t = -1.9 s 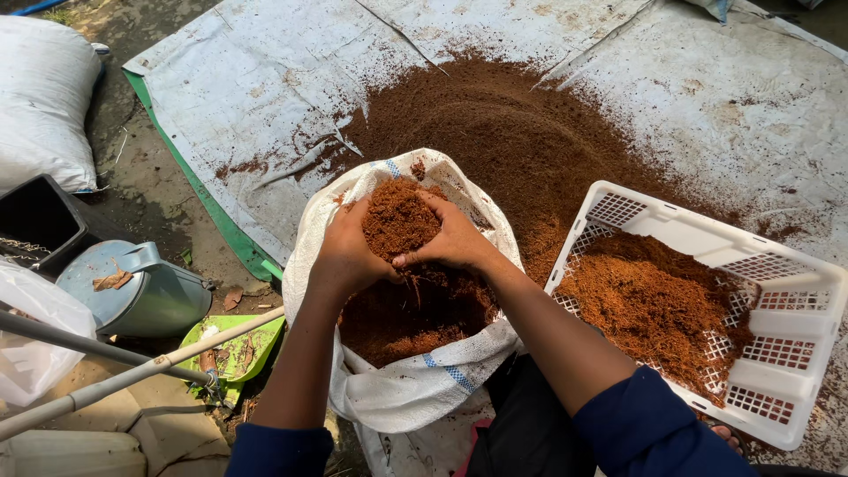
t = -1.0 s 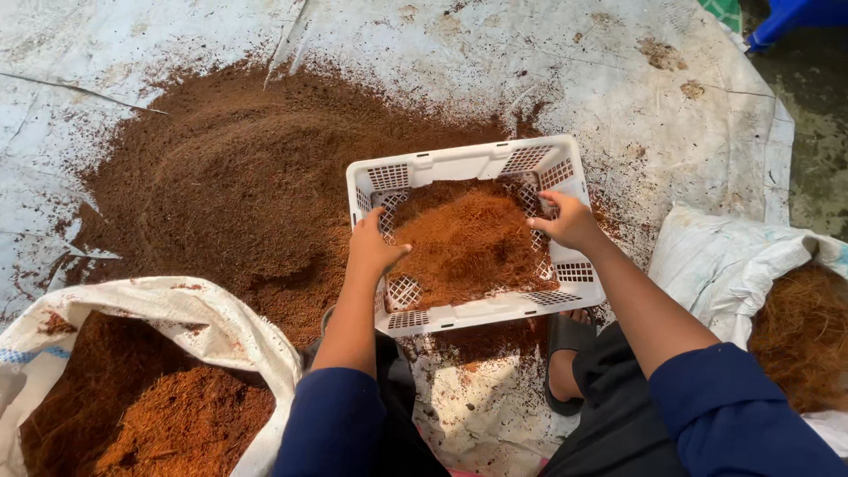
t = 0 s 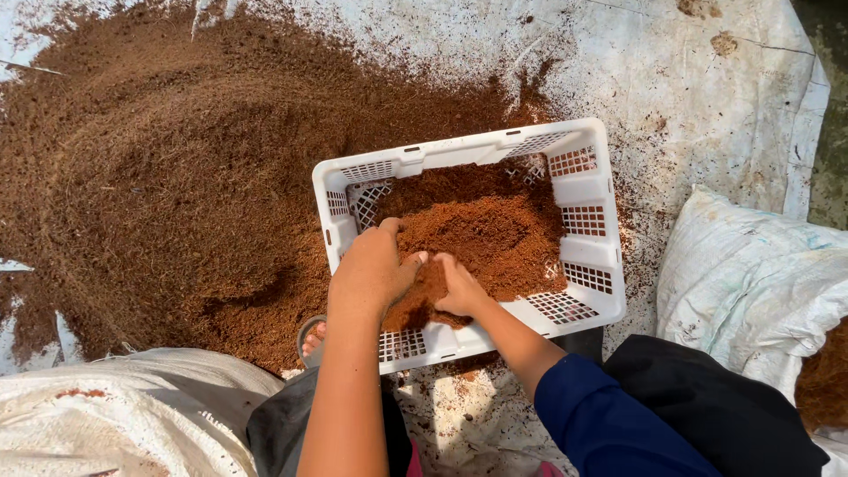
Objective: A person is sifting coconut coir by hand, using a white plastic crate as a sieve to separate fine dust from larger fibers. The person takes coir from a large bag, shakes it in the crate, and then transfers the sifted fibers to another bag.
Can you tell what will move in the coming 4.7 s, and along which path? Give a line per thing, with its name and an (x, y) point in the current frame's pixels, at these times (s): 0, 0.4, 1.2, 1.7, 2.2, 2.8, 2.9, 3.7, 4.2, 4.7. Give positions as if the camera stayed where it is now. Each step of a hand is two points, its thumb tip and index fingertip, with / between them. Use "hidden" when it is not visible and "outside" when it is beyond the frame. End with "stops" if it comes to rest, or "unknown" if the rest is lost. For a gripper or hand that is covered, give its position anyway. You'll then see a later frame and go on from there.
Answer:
clump of brown coconut coir: (464, 252) (457, 238) (494, 205) (507, 205) (485, 218) (505, 205) (503, 204) (473, 234) (463, 248) (468, 258)
left hand: (420, 260)/(397, 233) (475, 268)/(434, 214) (513, 198)/(492, 170) (518, 195)/(499, 176) (504, 186)/(475, 204) (548, 257)/(504, 183) (532, 246)/(497, 181) (457, 184)/(427, 193) (426, 240)/(390, 196) (440, 231)/(397, 219)
right hand: (443, 317)/(437, 268) (469, 196)/(471, 205) (526, 240)/(504, 197) (535, 228)/(511, 206) (489, 273)/(489, 192) (520, 219)/(525, 213) (549, 232)/(524, 173) (508, 237)/(507, 185) (470, 244)/(478, 202) (493, 260)/(495, 243)

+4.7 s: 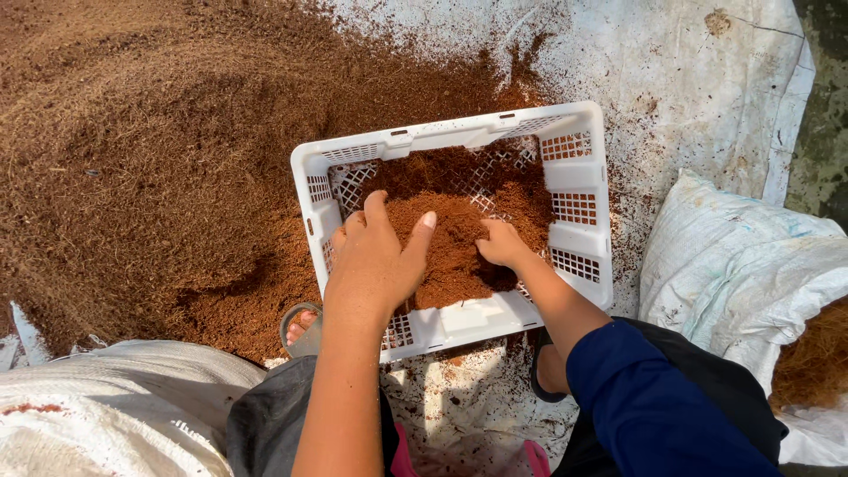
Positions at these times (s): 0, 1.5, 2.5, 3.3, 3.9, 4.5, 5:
clump of brown coconut coir: (453, 241) (484, 191) (485, 194) (474, 179) (457, 190) (456, 237) (460, 247)
left hand: (428, 221)/(382, 206) (495, 217)/(453, 182) (484, 219)/(468, 176) (456, 187)/(430, 209) (404, 211)/(404, 158) (455, 206)/(370, 166) (447, 248)/(385, 198)
right hand: (479, 244)/(481, 227) (476, 235)/(478, 183) (529, 233)/(498, 144) (507, 224)/(486, 161) (514, 196)/(496, 193) (466, 185)/(466, 167) (457, 263)/(471, 259)

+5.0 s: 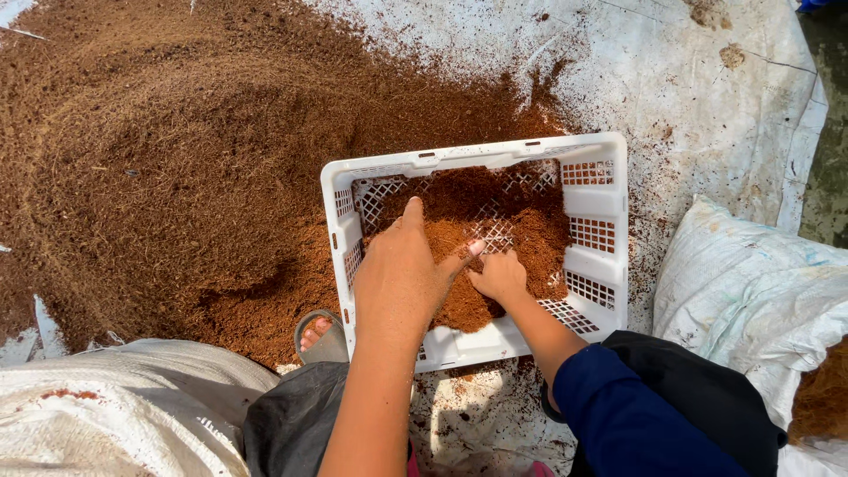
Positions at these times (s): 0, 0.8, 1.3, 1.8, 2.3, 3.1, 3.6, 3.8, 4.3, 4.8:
clump of brown coconut coir: (474, 265) (448, 238) (480, 265) (478, 265) (479, 275) (466, 271) (466, 274) (464, 274) (467, 277) (471, 274)
left hand: (473, 264)/(413, 214) (465, 269)/(411, 234) (457, 275)/(410, 237) (460, 270)/(416, 239) (453, 273)/(407, 241) stops
right hand: (471, 281)/(485, 277) (439, 241)/(450, 208) (440, 338)/(443, 306) (430, 326)/(446, 308) (426, 339)/(434, 309) (459, 267)/(462, 259) (467, 274)/(466, 265) (474, 260)/(479, 265) (502, 259)/(504, 256) (524, 250)/(536, 256)

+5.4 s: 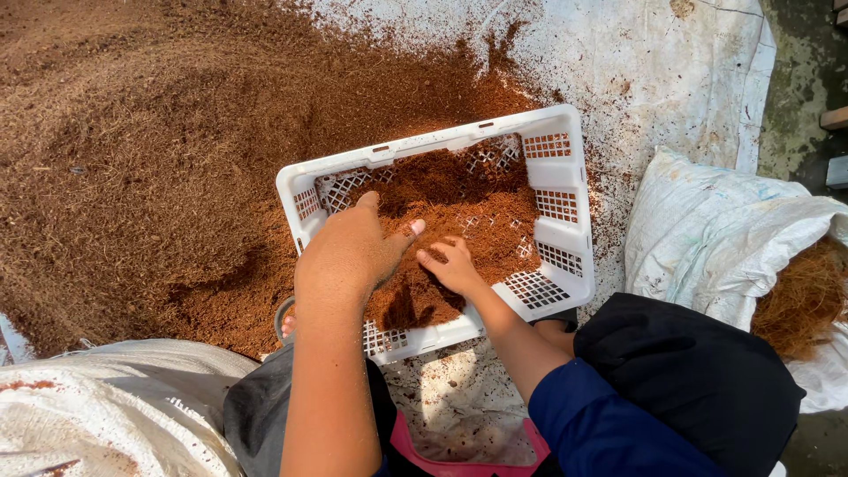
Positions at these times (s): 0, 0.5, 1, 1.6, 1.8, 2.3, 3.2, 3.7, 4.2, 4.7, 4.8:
white plastic crate: (440, 235) (440, 240) (479, 203) (507, 189) (496, 199) (502, 197) (498, 164) (544, 113) (500, 161) (497, 148) (506, 120)
clump of brown coconut coir: (444, 249) (431, 247) (464, 217) (461, 200) (469, 208) (457, 208) (464, 166) (487, 73) (464, 111) (464, 128) (468, 79)
left hand: (419, 231)/(372, 209) (338, 267)/(306, 279) (295, 242)/(316, 272) (241, 232)/(248, 238) (216, 220)/(236, 232) (246, 221)/(248, 240) (249, 207)/(275, 249) (220, 208)/(240, 276) (257, 196)/(278, 228) (233, 194)/(264, 251) (217, 190)/(250, 256)
right hand: (416, 257)/(432, 256) (574, 232)/(597, 225) (609, 182)/(615, 191) (694, 169)/(666, 186) (707, 197)/(669, 205) (686, 188)/(660, 198) (693, 155)/(670, 175) (751, 149)/(751, 199) (673, 167)/(661, 169) (710, 145)/(674, 169) (736, 140)/(694, 165)

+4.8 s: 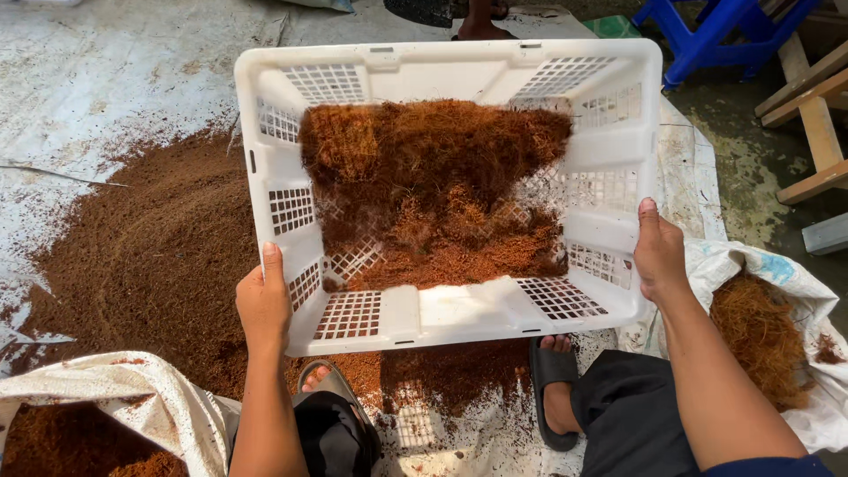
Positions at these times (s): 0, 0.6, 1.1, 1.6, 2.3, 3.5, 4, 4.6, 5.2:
white plastic crate: (448, 199) (456, 215) (455, 228) (443, 250) (446, 218) (459, 225) (474, 212) (420, 237) (432, 239)
clump of brown coconut coir: (435, 183) (442, 213) (458, 234) (449, 270) (446, 202) (447, 228) (436, 218) (416, 264) (449, 268)
left hand: (274, 254)/(288, 301) (286, 256)/(303, 299) (281, 260)/(296, 291) (277, 268)/(284, 308) (282, 263)/(296, 300) (292, 259)/(289, 303) (304, 269)/(313, 306) (254, 266)/(256, 292) (272, 268)/(274, 295)
right hand: (652, 211)/(630, 233) (648, 216)/(631, 238) (648, 229)/(625, 249) (594, 236)/(583, 258) (626, 218)/(610, 244) (638, 219)/(655, 256) (673, 215)/(670, 257) (591, 235)/(576, 255) (607, 236)/(593, 253)

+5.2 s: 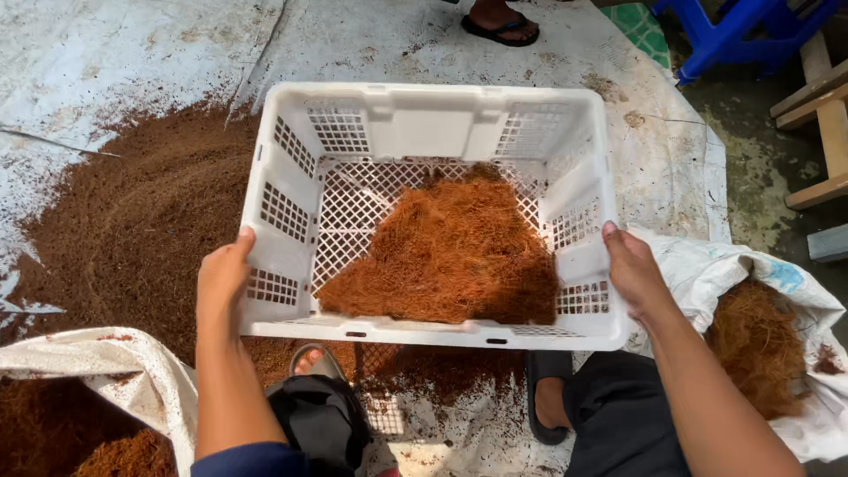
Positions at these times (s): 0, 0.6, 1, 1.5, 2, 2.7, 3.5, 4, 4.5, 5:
white plastic crate: (432, 223) (463, 216) (464, 181) (460, 205) (448, 200) (453, 185) (450, 212) (452, 179) (456, 206) (469, 170)
clump of brown coconut coir: (448, 254) (429, 231) (437, 178) (428, 149) (426, 172) (426, 176) (484, 229) (436, 181) (429, 183) (440, 136)
left hand: (262, 244)/(264, 270) (282, 235)/(287, 279) (266, 238)/(269, 284) (292, 235)/(303, 270) (274, 244)/(290, 278) (275, 238)/(273, 281) (295, 248)/(297, 282) (262, 247)/(284, 277) (291, 238)/(299, 278) (275, 234)/(273, 277)
right hand: (613, 232)/(596, 247) (639, 212)/(633, 250) (681, 206)/(663, 240) (632, 211)/(613, 237) (643, 209)/(625, 235) (644, 207)/(651, 249) (642, 204)/(636, 222) (657, 206)/(641, 232) (635, 213)/(617, 239) (683, 202)/(673, 245)

